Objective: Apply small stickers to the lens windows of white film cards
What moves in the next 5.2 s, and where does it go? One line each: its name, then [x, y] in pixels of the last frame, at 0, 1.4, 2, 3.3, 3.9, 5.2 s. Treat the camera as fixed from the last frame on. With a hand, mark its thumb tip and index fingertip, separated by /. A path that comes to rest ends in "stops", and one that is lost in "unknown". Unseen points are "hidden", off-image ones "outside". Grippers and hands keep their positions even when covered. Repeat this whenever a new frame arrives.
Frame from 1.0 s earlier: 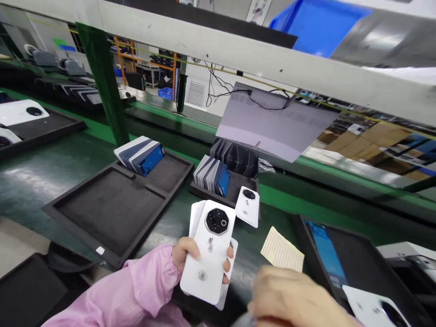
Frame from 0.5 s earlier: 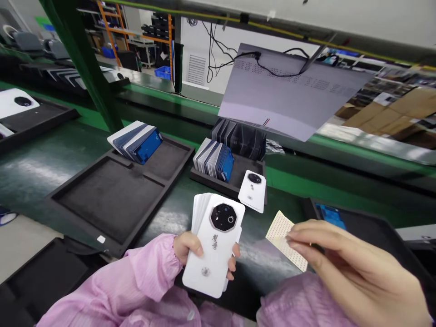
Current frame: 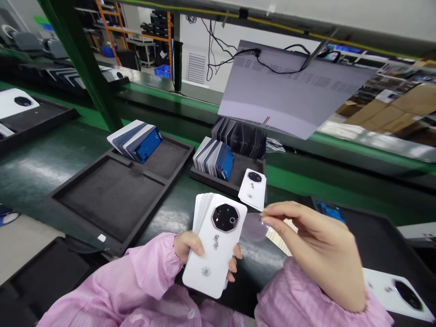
fanned stack of white cards: [213, 243] [203, 240] [204, 241] [208, 241] [209, 242] hidden
white card with black lens window: [215, 245] [328, 206] hidden hidden hidden hidden
clear round lens film: hidden hidden [218, 214] [243, 292] [247, 223] hidden
left hand: [200, 254]/[239, 255] [191, 248]/[229, 243] [194, 252]/[231, 249] [198, 251]/[235, 249] [197, 253]/[235, 253] unknown
right hand: [268, 218]/[265, 218] [340, 202]/[345, 193] [237, 210]/[235, 206] [269, 288]/[256, 282] [258, 215]/[256, 213] [223, 239]/[205, 225]

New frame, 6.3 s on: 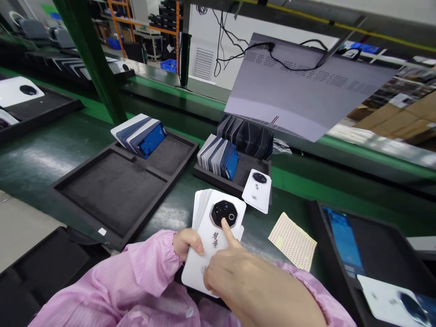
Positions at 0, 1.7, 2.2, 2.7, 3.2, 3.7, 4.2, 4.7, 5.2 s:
left hand: [199, 252]/[223, 236] [199, 256]/[229, 238] [199, 256]/[238, 253] [199, 257]/[241, 256] [199, 255]/[241, 256] [199, 257]/[241, 258] [199, 256]/[237, 256] [196, 257]/[229, 244] [198, 252]/[228, 242]
right hand: [225, 247]/[206, 229] [222, 256]/[210, 231] unknown

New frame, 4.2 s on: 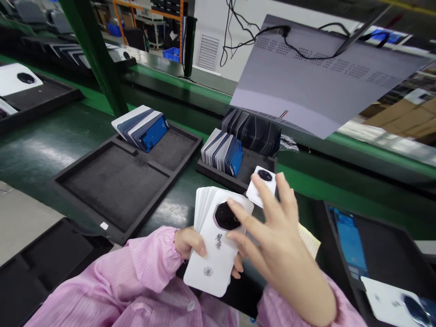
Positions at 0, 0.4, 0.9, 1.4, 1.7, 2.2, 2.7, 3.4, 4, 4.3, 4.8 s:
fanned stack of white cards: [215, 241] [210, 241] [210, 242] [215, 235] [217, 235] [222, 236] [223, 235] [225, 235] [217, 241] [215, 245] [218, 247]
clear round lens film: hidden hidden hidden [253, 202] [255, 197] [258, 192] [258, 191] [259, 193] [255, 198] [256, 207] [262, 217]
left hand: [202, 255]/[242, 257] [199, 255]/[233, 243] [201, 251]/[232, 241] [202, 244]/[235, 232] [207, 241]/[239, 227] [214, 237]/[245, 210] [212, 239]/[244, 213] [215, 239]/[246, 219] [208, 249]/[246, 236] [204, 257]/[240, 243] [208, 267]/[229, 263]
right hand: [235, 224]/[232, 202] [219, 239]/[215, 213] [215, 252]/[210, 227] [221, 294]/[206, 283] [269, 309]/[262, 313] [306, 262]/[301, 254] [294, 217]/[294, 216] [297, 217]/[295, 215] [306, 252]/[305, 256] [242, 247]/[239, 249] [233, 249]/[230, 247]

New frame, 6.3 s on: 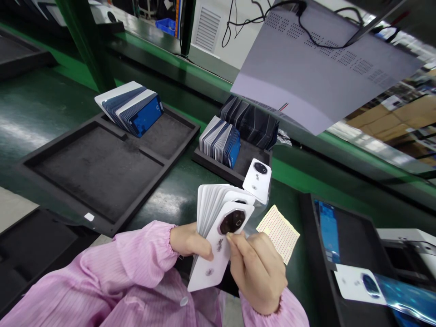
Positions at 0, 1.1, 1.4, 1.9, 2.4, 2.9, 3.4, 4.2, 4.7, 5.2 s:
fanned stack of white cards: [216, 236] [215, 235] [214, 235] [219, 235] [220, 236] [221, 234] [222, 236] [219, 241] [213, 245] [215, 246]
clear round lens film: [261, 203] [255, 200] [254, 200] [258, 194] [260, 194] [261, 195] [261, 198] [263, 205] [262, 210] [264, 212]
yellow sticker sheet: [279, 233] [279, 233] [279, 233] [279, 233] [279, 233] [275, 225] [273, 224] [280, 222] stops
left hand: [211, 261]/[229, 254] [208, 252]/[238, 239] [207, 252]/[233, 240] [208, 245]/[247, 230] [210, 242]/[247, 223] [212, 242]/[248, 224] [211, 243]/[247, 224] [207, 256]/[246, 242] [207, 265]/[241, 252] [209, 267]/[242, 254]
right hand: [234, 238]/[227, 236] [232, 237]/[225, 225] [233, 237]/[225, 227] [308, 231]/[307, 227] [281, 205]/[281, 204] [280, 205]/[281, 204] [281, 205]/[281, 203] [277, 233]/[279, 236] [230, 235]/[227, 238] [230, 235]/[227, 237]

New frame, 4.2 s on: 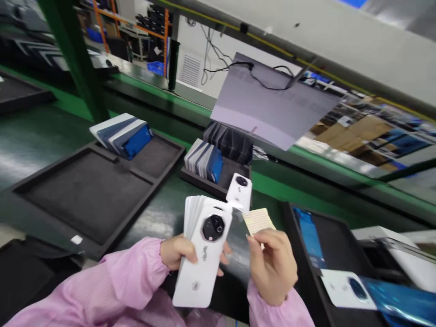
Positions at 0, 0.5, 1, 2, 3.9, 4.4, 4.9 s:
clear round lens film: [236, 213] [237, 217] [238, 219] [237, 218] hidden [237, 217] [237, 222]
left hand: [191, 264]/[225, 248] [192, 274]/[222, 259] [194, 277]/[223, 260] [195, 273]/[222, 257] unknown
right hand: [250, 236]/[250, 238] [210, 242]/[207, 244] [211, 243]/[208, 244] [214, 243]/[207, 240] [210, 246]/[203, 235] [226, 244]/[219, 233] [246, 217]/[242, 218]

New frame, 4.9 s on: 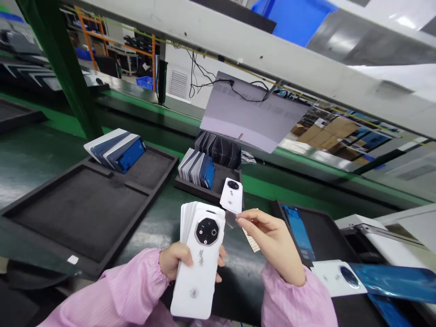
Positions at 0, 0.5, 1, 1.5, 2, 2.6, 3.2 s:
fanned stack of white cards: [199, 259] [197, 260] [197, 259] [195, 253] [200, 251] [199, 253] [199, 243]
clear round lens film: [232, 223] [232, 222] [236, 208] [226, 216] [208, 223] [206, 226] hidden
left hand: [189, 267]/[223, 253] [189, 265]/[223, 250] [190, 261]/[222, 248] [189, 254]/[218, 240] [193, 255]/[222, 240] [194, 256]/[219, 238] [199, 254]/[220, 241]
right hand: [239, 218]/[236, 219] [241, 216]/[237, 217] [252, 205]/[245, 201] [236, 206]/[229, 207] [215, 213]/[209, 210] [209, 218]/[209, 192] [216, 230]/[220, 215]

